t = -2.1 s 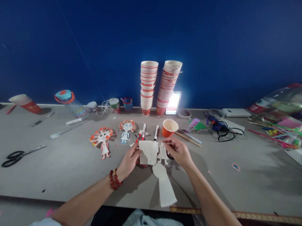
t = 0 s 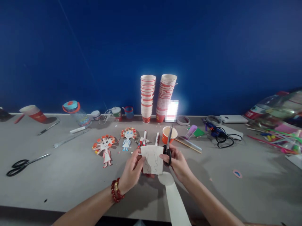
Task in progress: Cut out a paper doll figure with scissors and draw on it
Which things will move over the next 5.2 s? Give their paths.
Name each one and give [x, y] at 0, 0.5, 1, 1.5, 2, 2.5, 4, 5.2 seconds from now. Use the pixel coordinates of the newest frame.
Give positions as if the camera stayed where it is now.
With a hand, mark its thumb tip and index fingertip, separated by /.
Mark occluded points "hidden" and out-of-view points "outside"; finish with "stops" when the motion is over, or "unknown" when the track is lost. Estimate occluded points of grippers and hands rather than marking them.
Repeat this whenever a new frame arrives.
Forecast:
white paper cup piece with doll sketch: [152, 159] [155, 159] [153, 158] [147, 153] [146, 154] [144, 153] [143, 149] [104, 136]
black-handled scissors: [168, 149] [171, 151] [167, 155] [162, 161] [162, 161] [163, 164] [161, 165] [146, 149]
paper cup strip with round base: [174, 198] [177, 199] [176, 197] [170, 190] [169, 192] [161, 191] [162, 186] [137, 149]
left hand: [146, 156]/[148, 152] [157, 159]/[158, 157] [154, 158]/[155, 156] [148, 154]/[150, 151] [146, 154]/[149, 150] [146, 154]/[149, 152] [143, 150]/[144, 148] [108, 139]/[108, 138]
right hand: [160, 155]/[165, 153] [161, 157]/[167, 154] [158, 162]/[164, 160] [163, 165]/[160, 167] [163, 164]/[162, 167] [168, 169]/[159, 171] [155, 171]/[162, 165] [145, 152]/[149, 148]

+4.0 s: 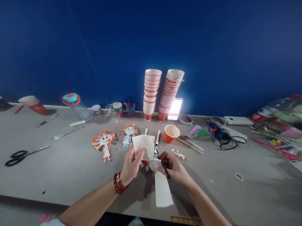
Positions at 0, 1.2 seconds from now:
white paper cup piece with doll sketch: [144, 147] [104, 131]
black-handled scissors: [162, 164] [147, 147]
paper cup strip with round base: [162, 186] [138, 146]
left hand: [144, 148]/[145, 146] [108, 135]/[109, 134]
right hand: [155, 170]/[162, 164] [145, 150]/[150, 146]

